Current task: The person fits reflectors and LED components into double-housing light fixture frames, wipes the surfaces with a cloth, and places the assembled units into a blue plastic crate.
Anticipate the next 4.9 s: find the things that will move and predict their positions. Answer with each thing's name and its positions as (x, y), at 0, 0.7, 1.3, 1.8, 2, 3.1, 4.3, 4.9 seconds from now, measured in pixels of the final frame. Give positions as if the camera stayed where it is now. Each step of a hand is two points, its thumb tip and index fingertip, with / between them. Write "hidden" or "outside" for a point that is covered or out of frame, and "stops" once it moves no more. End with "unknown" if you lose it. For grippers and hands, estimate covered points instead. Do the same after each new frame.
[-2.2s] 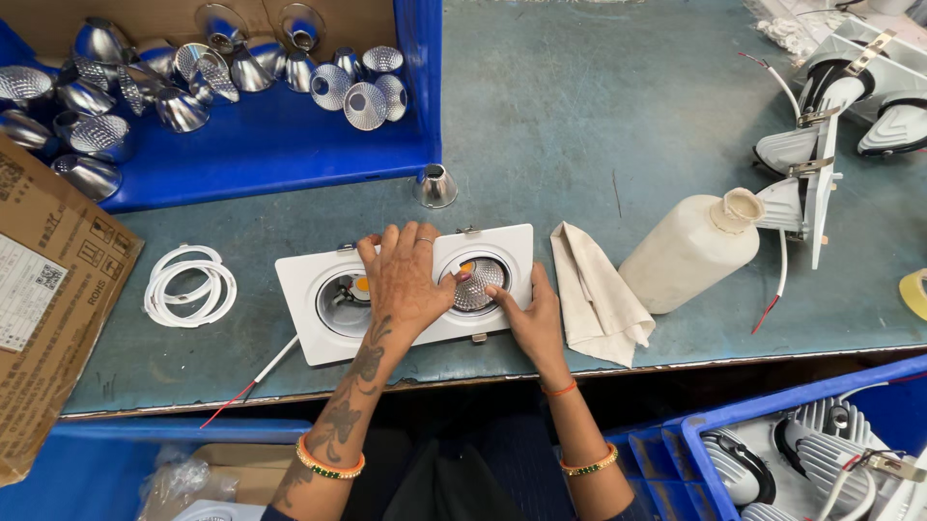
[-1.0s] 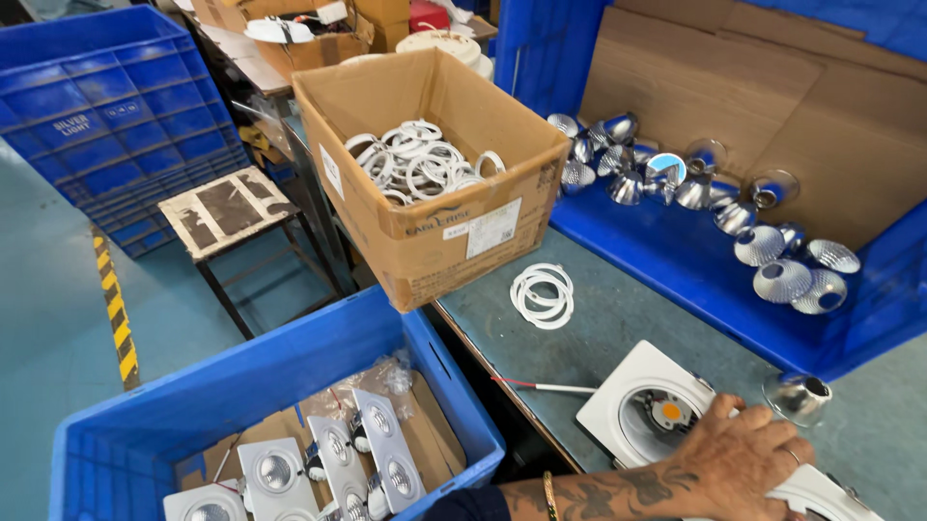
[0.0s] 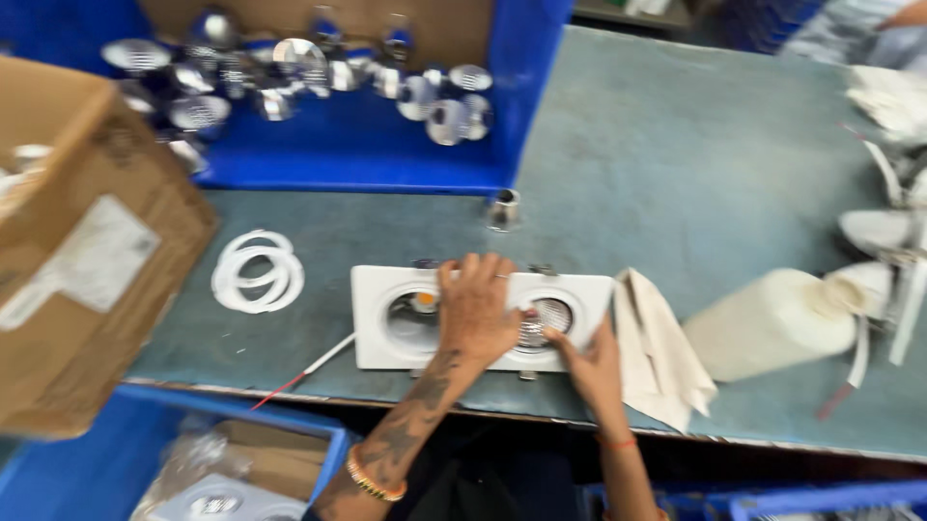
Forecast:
white double-housing light fixture: (481, 318) (466, 315) (464, 314) (461, 317) (452, 314) (462, 309) (515, 314) (511, 318)
chrome reflector cup: (542, 321) (537, 310) (541, 312) (538, 318) (548, 321) (550, 309) (578, 326) (578, 326)
left hand: (521, 312)/(511, 271) (509, 303)/(500, 274) (526, 305)/(502, 271) (520, 316)/(496, 274) (518, 307)/(489, 275) (539, 297)/(502, 270) (311, 283)/(294, 264) (485, 236)/(502, 201)
right hand: (548, 331)/(571, 302) (531, 327)/(558, 302) (532, 330)/(557, 300) (530, 329)/(551, 296) (532, 328)/(555, 290) (524, 325)/(570, 301) (603, 319)/(619, 310) (618, 322)/(631, 311)

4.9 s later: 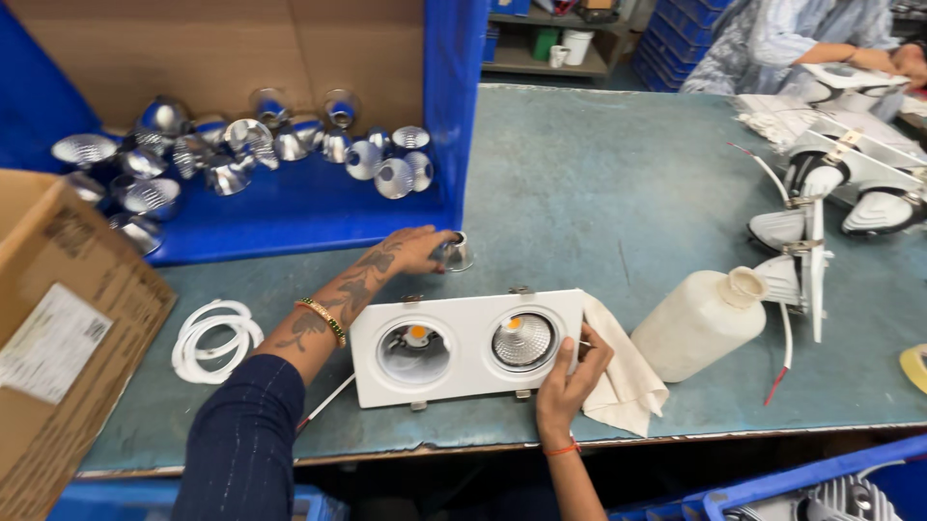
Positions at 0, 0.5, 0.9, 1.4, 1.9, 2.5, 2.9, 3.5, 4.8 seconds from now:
chrome reflector cup: (453, 252) (417, 203) (418, 340) (476, 462) (473, 468) (460, 441) (496, 421) (470, 398) (431, 372)
left hand: (442, 275)/(455, 241) (399, 199)/(407, 211) (379, 340)/(408, 328) (451, 466)/(491, 456) (444, 460)/(480, 454) (422, 434)/(449, 426) (387, 328)/(333, 299) (403, 373)/(383, 354) (432, 392)/(385, 371)
right hand: (568, 338)/(579, 326) (567, 336)/(581, 324) (506, 377)/(533, 338) (496, 437)/(449, 367) (500, 434)/(486, 368) (470, 468)/(477, 406) (504, 431)/(515, 400) (476, 408)/(492, 376) (456, 381)/(451, 342)

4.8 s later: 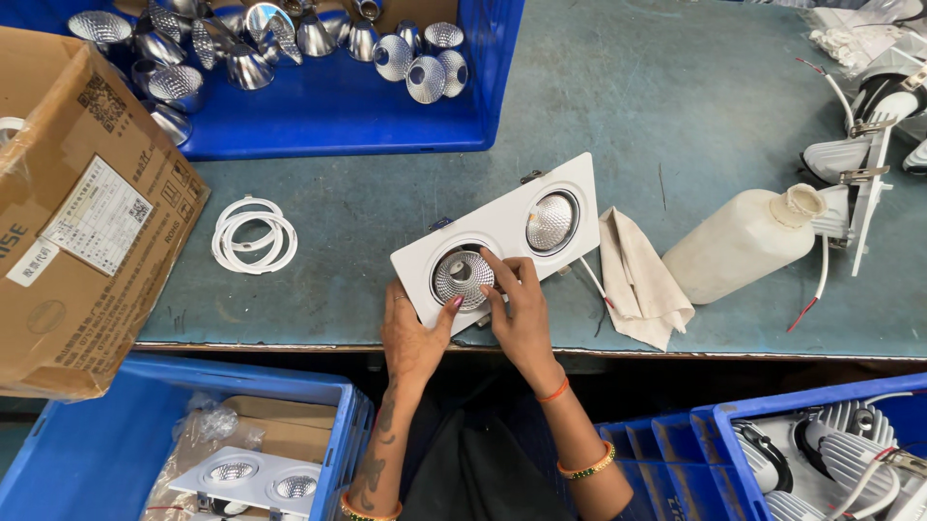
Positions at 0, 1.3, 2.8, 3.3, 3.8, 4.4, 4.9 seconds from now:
left hand: (461, 299)/(415, 276) (453, 286)/(417, 286) stops
right hand: (487, 289)/(485, 250) (473, 291)/(487, 253) (469, 289)/(469, 250) (470, 280)/(479, 253) (469, 283)/(481, 205) (470, 280)/(477, 249) (467, 285)/(479, 234)

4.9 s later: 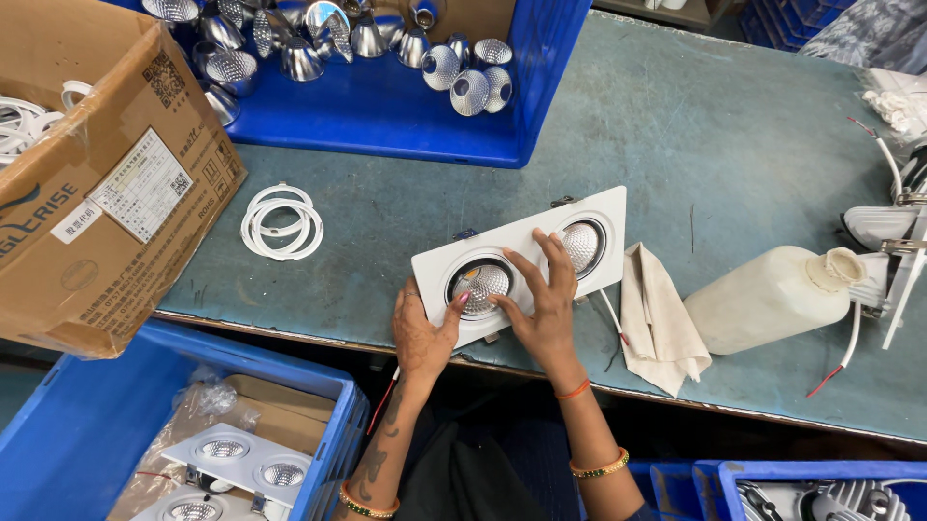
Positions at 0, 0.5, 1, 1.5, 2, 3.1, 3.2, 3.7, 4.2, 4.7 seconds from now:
white double-housing light fixture: (521, 265) (518, 265) (517, 262) (517, 269) (515, 271) (516, 261) (515, 261) (518, 265) (516, 265) (495, 263)
chrome reflector cup: (479, 285) (468, 285) (469, 280) (463, 276) (458, 273) (461, 239) (461, 238) (478, 263) (466, 281) (466, 281)
left hand: (468, 296)/(433, 278) (463, 290)/(435, 269) (461, 283)/(434, 267) (458, 282)/(428, 273) (451, 271)/(426, 266) (454, 258)/(431, 249) (454, 257)/(431, 249) (441, 257)/(429, 254) (435, 257)/(423, 260) (406, 236)/(393, 242)
right hand: (488, 299)/(507, 250) (482, 300)/(489, 218) (484, 293)/(489, 220) (481, 291)/(495, 227) (477, 287)/(492, 224) (479, 279)/(489, 221) (478, 281)/(487, 220) (479, 283)/(487, 212) (596, 280)/(629, 251) (601, 283)/(612, 248)

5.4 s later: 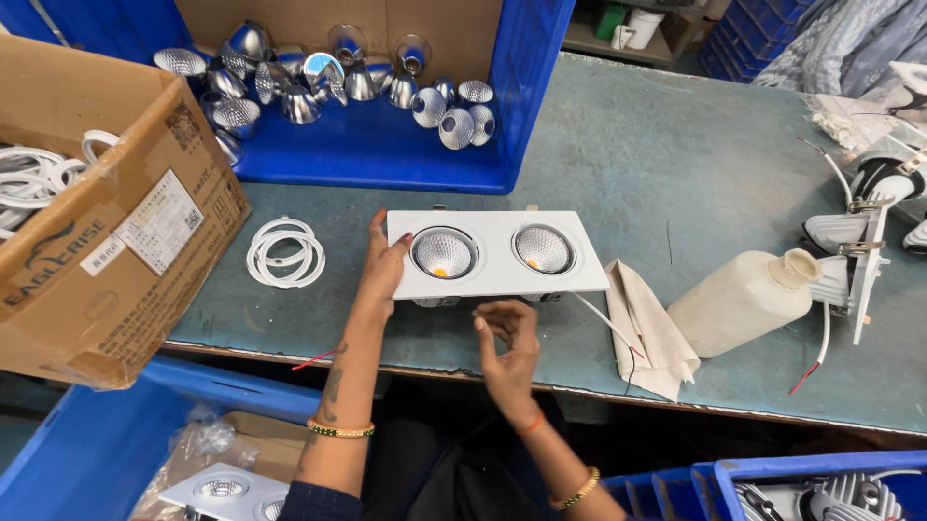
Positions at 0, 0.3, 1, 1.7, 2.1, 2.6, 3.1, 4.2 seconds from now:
white double-housing light fixture: (494, 255) (509, 264) (508, 263) (519, 284) (520, 285) (515, 277) stops
left hand: (408, 237)/(388, 215) (423, 260)/(411, 240) (435, 252)/(416, 235) (442, 262)/(429, 239) (446, 256)/(432, 235) (430, 245)/(427, 237) (425, 254)/(423, 246) (425, 242)/(423, 236)
right hand: (476, 323)/(492, 306) (440, 320)/(465, 287) (441, 325)/(454, 291) (475, 314)/(491, 268) (469, 324)/(479, 287) (573, 321)/(582, 311) (613, 265)/(599, 258) (627, 274)/(600, 272)

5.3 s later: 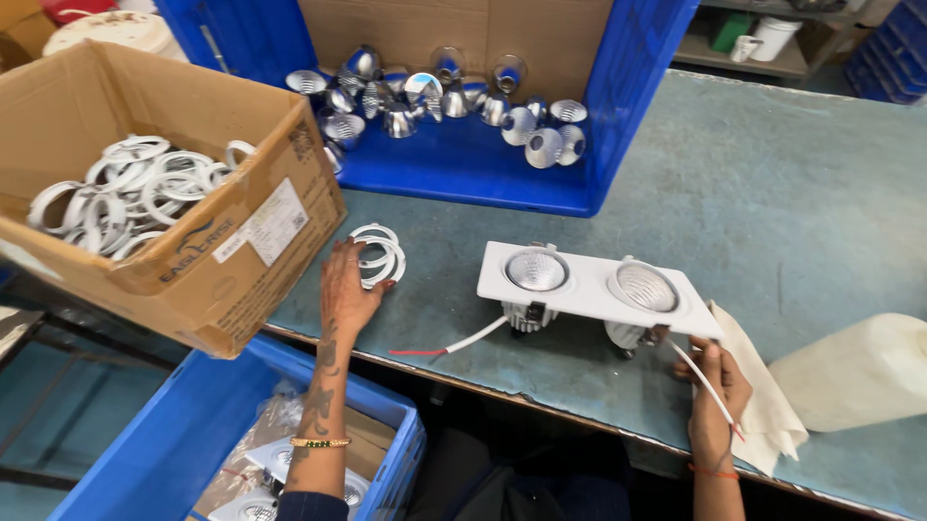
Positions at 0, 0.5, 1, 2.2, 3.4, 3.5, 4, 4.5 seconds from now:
white double-housing light fixture: (594, 289) (577, 274) (582, 293) (551, 301) stops
white plastic ring: (369, 260) (473, 278) (454, 271) (418, 289) (521, 331) (532, 334) (512, 344) (501, 308)
left hand: (386, 281)/(358, 242) (458, 242)/(454, 234) (440, 289)/(434, 274) (409, 285)/(412, 269) (486, 360)/(500, 343) (491, 357)/(496, 333) (472, 339)/(483, 324) (480, 328)/(485, 315)
right hand: (713, 347)/(693, 339) (684, 281)/(692, 259) (621, 384)/(666, 350) (639, 328)/(648, 304) (549, 354)/(559, 322) (560, 349)/(568, 317) (551, 329)/(527, 301) (536, 315)/(535, 288)

